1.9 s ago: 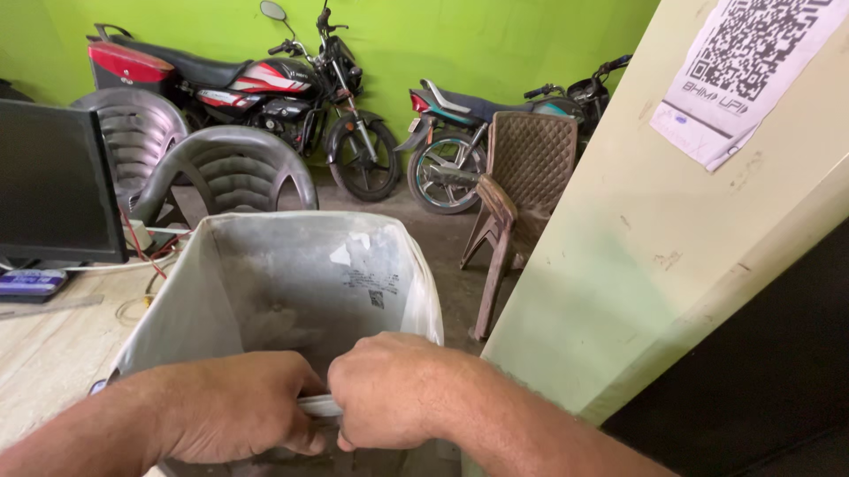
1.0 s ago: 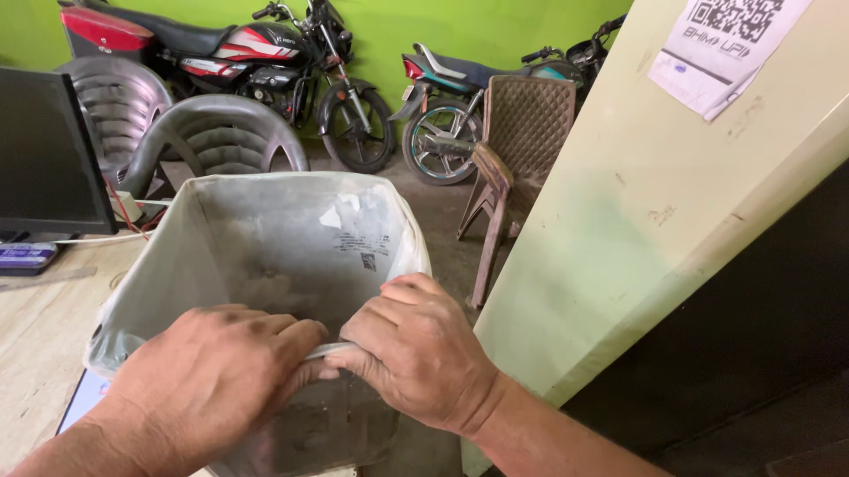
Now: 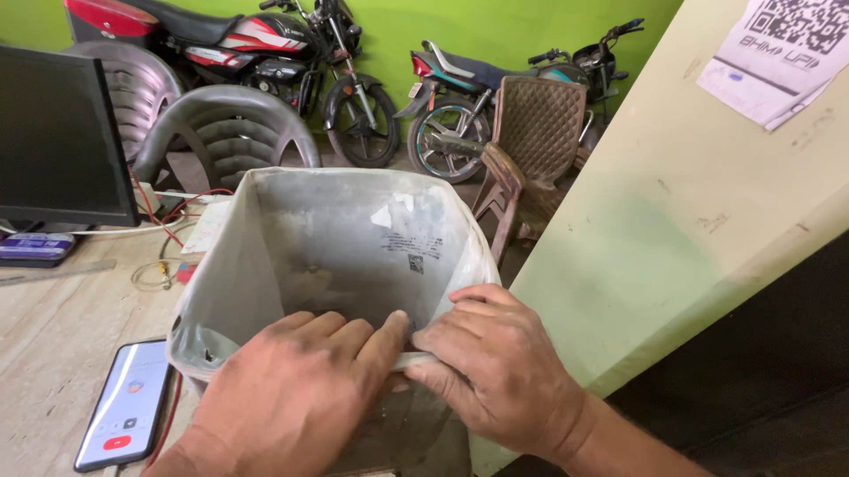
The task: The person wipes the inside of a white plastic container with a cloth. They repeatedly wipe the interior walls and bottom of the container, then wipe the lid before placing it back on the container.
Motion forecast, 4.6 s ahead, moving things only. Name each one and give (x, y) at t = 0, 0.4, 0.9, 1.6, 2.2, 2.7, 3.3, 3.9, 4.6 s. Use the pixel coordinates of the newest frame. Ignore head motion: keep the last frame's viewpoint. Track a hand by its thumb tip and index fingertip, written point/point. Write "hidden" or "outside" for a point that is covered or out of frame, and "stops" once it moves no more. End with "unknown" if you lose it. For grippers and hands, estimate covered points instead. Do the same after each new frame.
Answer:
grey bin with clear plastic liner: (338, 298) (309, 295) (315, 293) (320, 283) (322, 294) (321, 302) (316, 296) (315, 298) (306, 310)
left hand: (372, 381)/(387, 315) (371, 384)/(370, 341) (182, 237)/(210, 211) (182, 246)/(172, 220) (182, 237)/(171, 210) (193, 245)/(209, 274) (175, 233)/(182, 241) (179, 264)/(178, 281) (198, 217)/(198, 215)
right hand: (407, 373)/(421, 344) (383, 378)/(387, 372) (181, 291)/(170, 259) (201, 280)/(170, 211) (193, 287)/(170, 214) (195, 304)/(193, 225) (202, 304)/(185, 220) (227, 267)/(194, 208) (247, 263)/(218, 188)

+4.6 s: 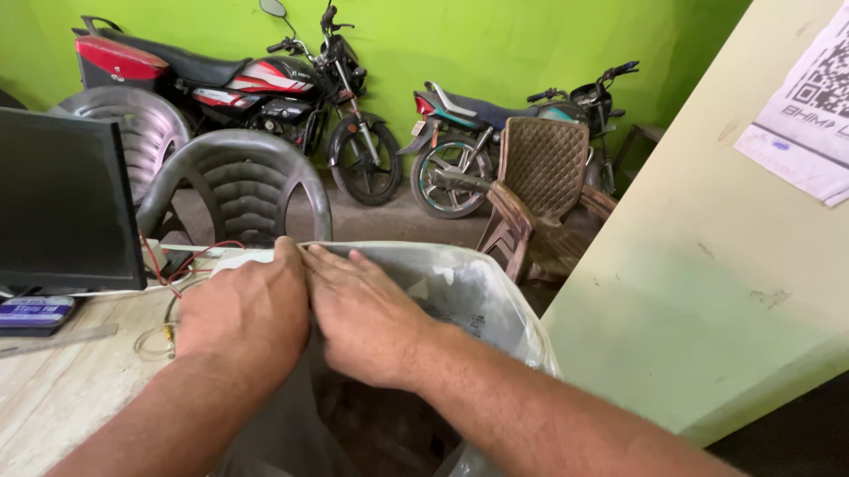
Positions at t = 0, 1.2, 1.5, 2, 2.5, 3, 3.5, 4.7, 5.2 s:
grey bin with clear plastic liner: (398, 378) (395, 373) (396, 367) (392, 366) (385, 346) (393, 350) (383, 358) (375, 357) (368, 361)
left hand: (280, 285)/(274, 281) (338, 259)/(338, 261) (338, 256)/(338, 260) (334, 261)/(334, 263) (330, 263)/(326, 271) (364, 265)/(347, 263) (395, 248)/(395, 249) (423, 254)/(405, 241) (420, 241)/(398, 243)
right hand: (334, 331)/(299, 253) (368, 249)/(369, 246) (368, 258)/(360, 248) (384, 257)/(378, 251) (372, 251)/(379, 250) (426, 246)/(428, 245) (428, 241)/(433, 244) (444, 258)/(447, 258) (435, 230)/(437, 237)

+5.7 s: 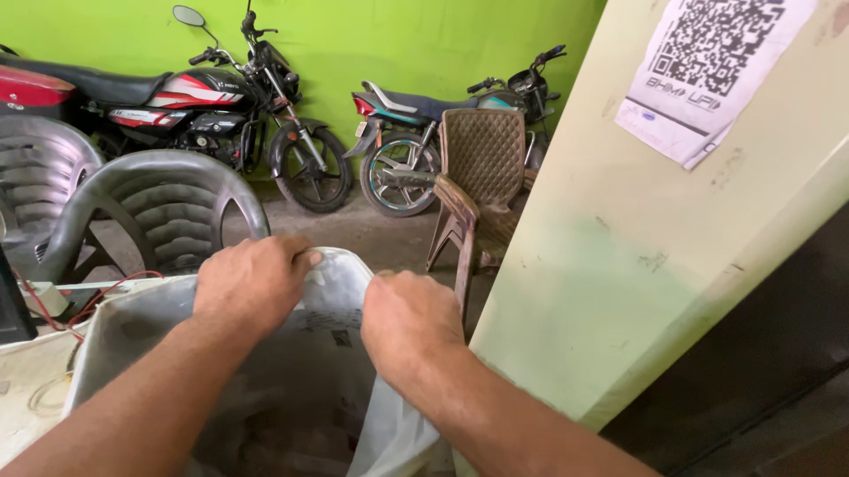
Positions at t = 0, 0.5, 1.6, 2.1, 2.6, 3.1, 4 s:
grey bin with clear plastic liner: (272, 378) (253, 407) (264, 414) (257, 407) (254, 386) (264, 396) (265, 406)
left hand: (312, 260)/(308, 257) (302, 286)/(294, 276) (285, 286)/(290, 284) (275, 277)/(272, 286) (280, 286)/(280, 292) (277, 286)/(279, 286) (277, 263)/(264, 262)
right hand: (388, 318)/(388, 315) (330, 304)/(353, 301) (306, 271)/(332, 287) (304, 262)/(324, 283) (298, 262)/(317, 277) (299, 264)/(327, 286) (304, 274)/(294, 267)

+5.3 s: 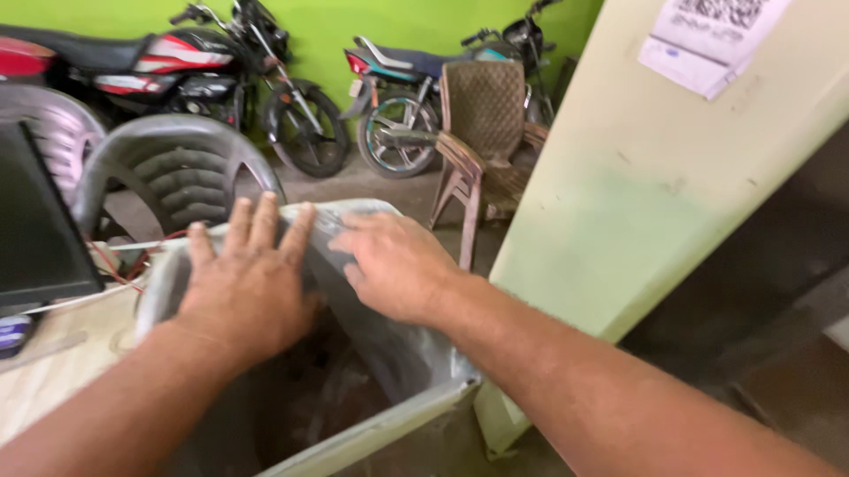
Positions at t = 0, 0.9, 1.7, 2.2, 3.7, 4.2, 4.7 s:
grey bin with clear plastic liner: (312, 347) hidden hidden hidden (171, 384) (195, 393) (170, 362)
small stained beige cloth: hidden outside outside (723, 456) (330, 381) (338, 378) (354, 330)
left hand: (319, 296)/(307, 198) outside/(736, 462) outside unknown
right hand: (349, 270)/(337, 250) outside outside outside/(748, 463) (307, 355)/(291, 311) (318, 362)/(282, 329) (329, 322)/(328, 288)

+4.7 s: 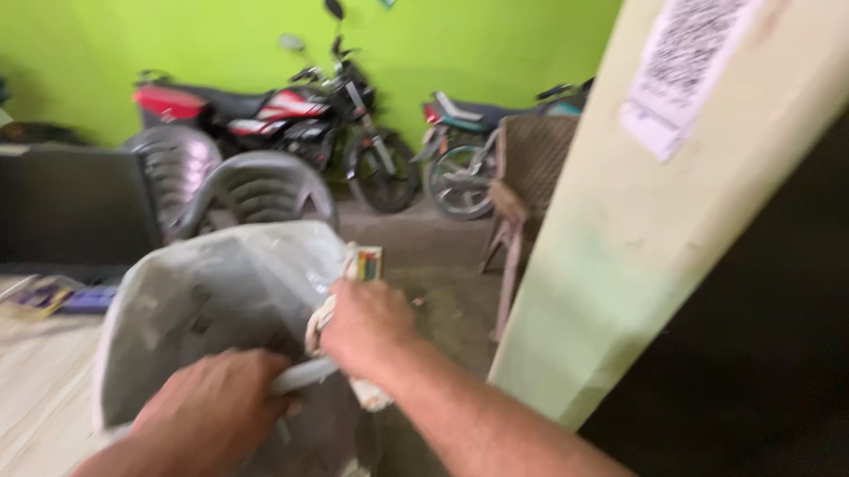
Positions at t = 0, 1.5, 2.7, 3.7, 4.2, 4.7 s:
grey bin with clear plastic liner: (239, 344) (278, 353) (380, 350) (380, 350) (380, 350) (362, 340)
small stained beige cloth: (338, 331) (347, 355) (289, 431) (399, 359) (381, 279) (397, 309)
left hand: (292, 411)/(282, 392) (296, 422)/(295, 393) (329, 328)/(350, 266) (320, 366)/(368, 320) (348, 356)/(374, 336) (427, 300)/(433, 298)
right hand: (327, 326)/(335, 304) (344, 336)/(372, 321) (308, 395)/(326, 384) (428, 330)/(440, 318) (438, 263)/(446, 251) (428, 299)/(451, 291)

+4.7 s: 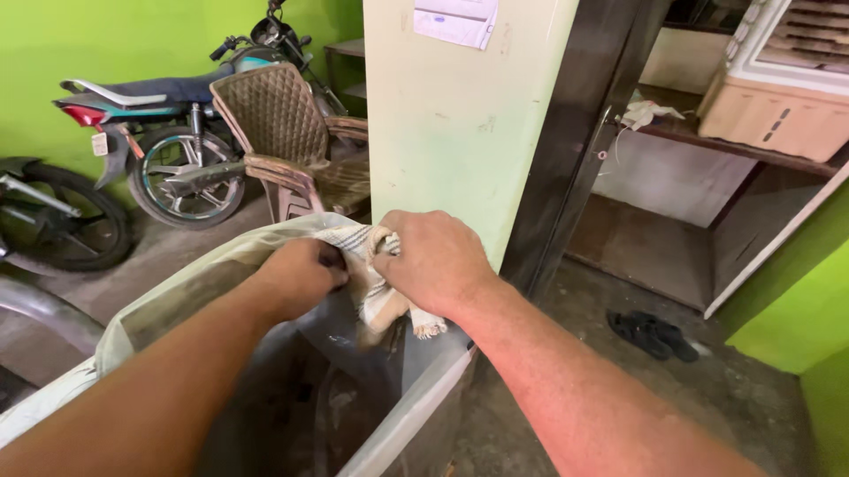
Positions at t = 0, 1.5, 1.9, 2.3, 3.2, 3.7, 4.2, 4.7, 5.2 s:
grey bin with clear plastic liner: (299, 358) (325, 391) (304, 387) (304, 387) (313, 372) (318, 373) (306, 351) (283, 350) (291, 361)
small stained beige cloth: (378, 278) (376, 273) (366, 332) (363, 323) (245, 331) (326, 370) (394, 390) (380, 417) (295, 272)
left hand: (340, 278)/(339, 276) (351, 270)/(358, 252) (268, 336)/(293, 298) (284, 338)/(304, 299) (209, 273)/(222, 240) (207, 279)/(222, 235) (287, 344)/(277, 352) (279, 357)/(293, 355) (311, 258)/(286, 240)
right hand: (379, 261)/(389, 244) (388, 249)/(360, 229) (359, 283)/(357, 267) (359, 264)/(329, 263) (212, 297)/(203, 310) (313, 337)/(284, 335) (330, 373)/(351, 366) (316, 367)/(318, 376) (373, 253)/(372, 217)

